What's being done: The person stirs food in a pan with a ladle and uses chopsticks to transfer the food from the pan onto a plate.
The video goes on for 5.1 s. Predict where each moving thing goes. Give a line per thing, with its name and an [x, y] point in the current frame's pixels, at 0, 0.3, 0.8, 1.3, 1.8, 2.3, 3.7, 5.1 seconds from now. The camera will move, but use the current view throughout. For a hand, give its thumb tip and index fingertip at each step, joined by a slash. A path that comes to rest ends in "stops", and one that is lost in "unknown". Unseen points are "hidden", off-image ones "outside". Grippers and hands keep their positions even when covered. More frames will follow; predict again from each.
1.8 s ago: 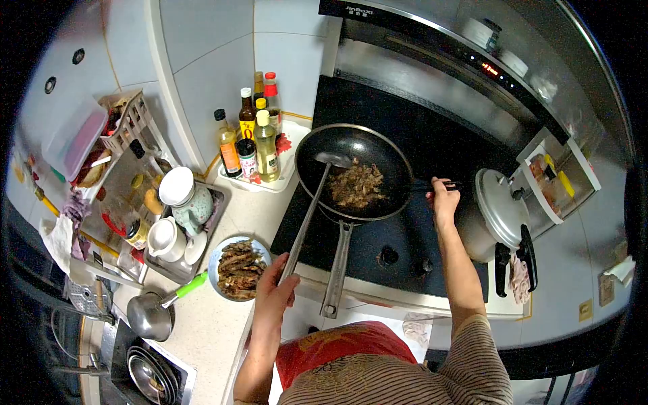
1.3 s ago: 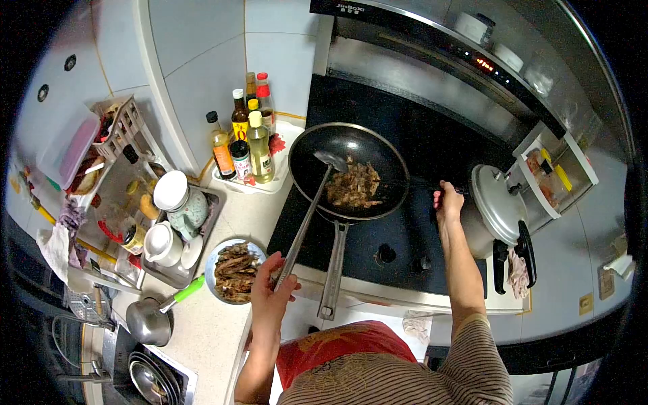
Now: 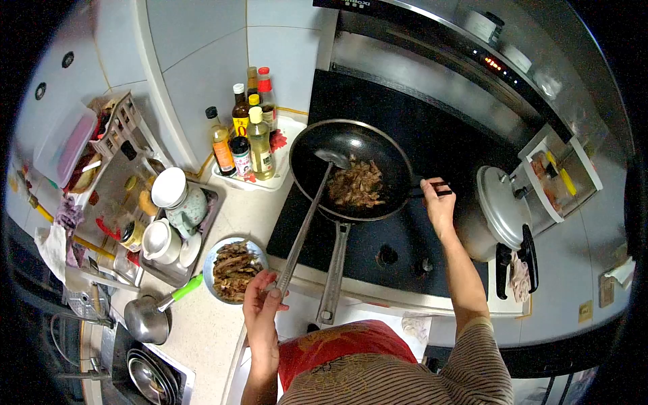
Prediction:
pair of black chopsticks: [413, 192] [407, 192] [413, 188] [418, 191] [424, 198] [412, 203] [230, 277] [398, 180]
light blue plate of fried fish: [235, 270] [235, 270] [235, 270] [235, 270] [235, 270] [229, 270] [182, 295] [231, 272]
left hand: [277, 290]/[267, 272] [279, 290]/[271, 273] [295, 288]/[288, 270] [267, 296]/[264, 283] [235, 315]/[230, 311] [235, 297]/[230, 291] [188, 321]/[185, 310] [228, 302]/[222, 293]
right hand: [424, 181]/[424, 185] [416, 183]/[419, 189] [423, 180]/[425, 187] [434, 182]/[430, 191] [446, 192]/[442, 194] [438, 197]/[434, 201] [244, 261]/[248, 261] [412, 170]/[414, 177]

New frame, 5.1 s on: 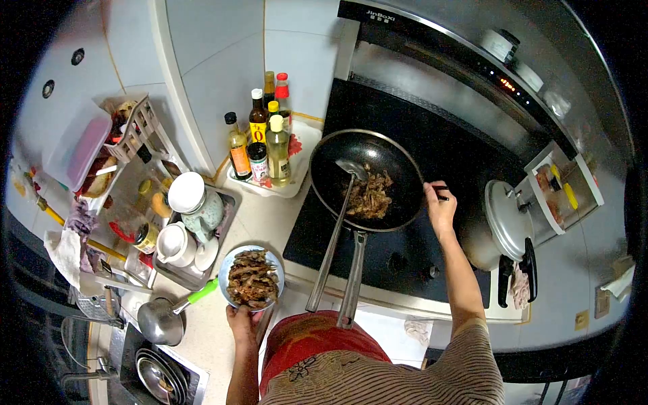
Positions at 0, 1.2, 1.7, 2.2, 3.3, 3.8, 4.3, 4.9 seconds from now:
long metal ladle: [337, 230] [337, 230] [337, 230] [337, 230] [337, 230] [337, 230] [337, 230] [317, 218]
pair of black chopsticks: [413, 194] [429, 189] [407, 201] [403, 230] [411, 205] [416, 198] [399, 195] [426, 199]
light blue plate of fried fish: [251, 278] [253, 276] [287, 239] [279, 270] [253, 282] [252, 275] stops
left hand: [246, 306]/[239, 297] [248, 303]/[241, 291] [268, 272]/[260, 256] [273, 297]/[271, 274] [245, 309]/[239, 296] [246, 304]/[242, 293] [308, 291]/[305, 275] [273, 258]/[275, 248]
right hand: [428, 185]/[429, 192] [452, 180]/[448, 182] [446, 191]/[443, 193] [450, 220]/[446, 223] [419, 202]/[423, 206] [430, 188]/[432, 194] [404, 188]/[407, 193] [445, 189]/[442, 194]

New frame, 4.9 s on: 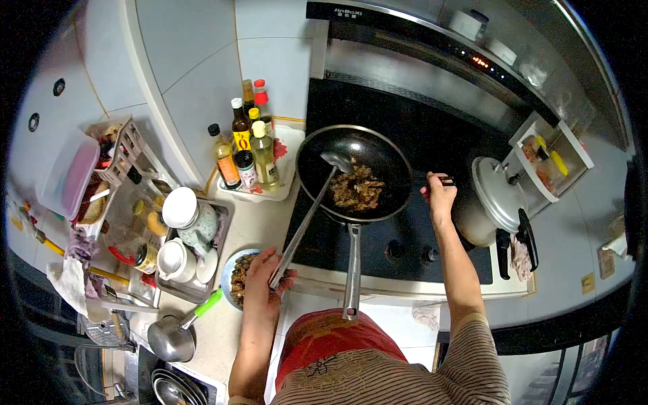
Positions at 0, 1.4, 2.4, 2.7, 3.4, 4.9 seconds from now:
pair of black chopsticks: [413, 183] [402, 188] [396, 184] [402, 183] [402, 183] [393, 184]
left hand: [271, 259]/[272, 250] [254, 311]/[248, 301] stops
right hand: [431, 172]/[428, 177] [416, 178]/[415, 184] [404, 175]/[407, 180] [416, 172]/[416, 178] [415, 170]/[416, 177] [406, 174]/[409, 182]

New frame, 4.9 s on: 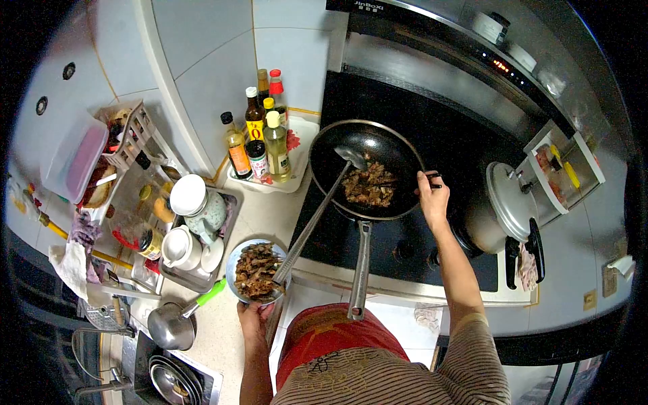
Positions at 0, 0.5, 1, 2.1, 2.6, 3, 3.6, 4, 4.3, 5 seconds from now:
pair of black chopsticks: [407, 183] [407, 186] [428, 184] [412, 186] [293, 253] [238, 302] [276, 288] [434, 156] [413, 177] [399, 170]
light blue plate of fried fish: [258, 271] [258, 271] [253, 251] [316, 201] [219, 266] [200, 304] [222, 294] [248, 262] [251, 256] [231, 274]
left hand: [258, 302]/[249, 293] [258, 302]/[249, 293] [249, 285]/[241, 271] [286, 231]/[282, 218] [213, 313]/[200, 297] [207, 346]/[196, 336] [224, 339]/[210, 325] [240, 308]/[227, 290] [244, 294]/[234, 278] [234, 315]/[222, 303]
right hand: [420, 174]/[423, 182] [417, 178]/[416, 185] [448, 175]/[442, 179] [449, 173]/[442, 178] [324, 227]/[322, 222] [250, 288]/[252, 274] [296, 263]/[295, 258] [451, 148]/[449, 149] [425, 167]/[427, 171] [411, 157]/[414, 160]

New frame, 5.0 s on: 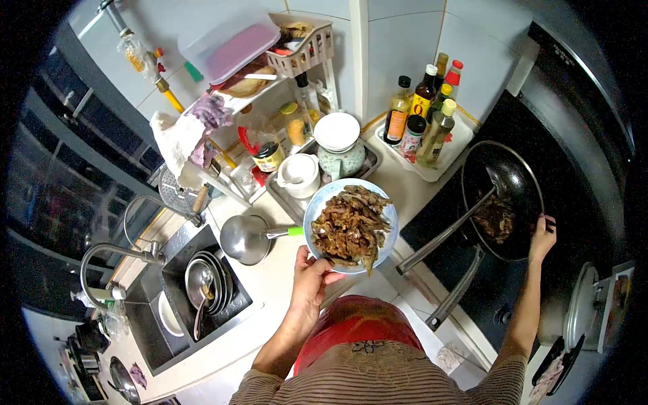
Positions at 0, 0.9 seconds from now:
pair of black chopsticks: [526, 219] [538, 234]
light blue plate of fried fish: [350, 226] [363, 244]
left hand: [330, 264]/[323, 247] [344, 271]/[335, 259]
right hand: [542, 214]/[542, 218] [556, 235]/[551, 237]

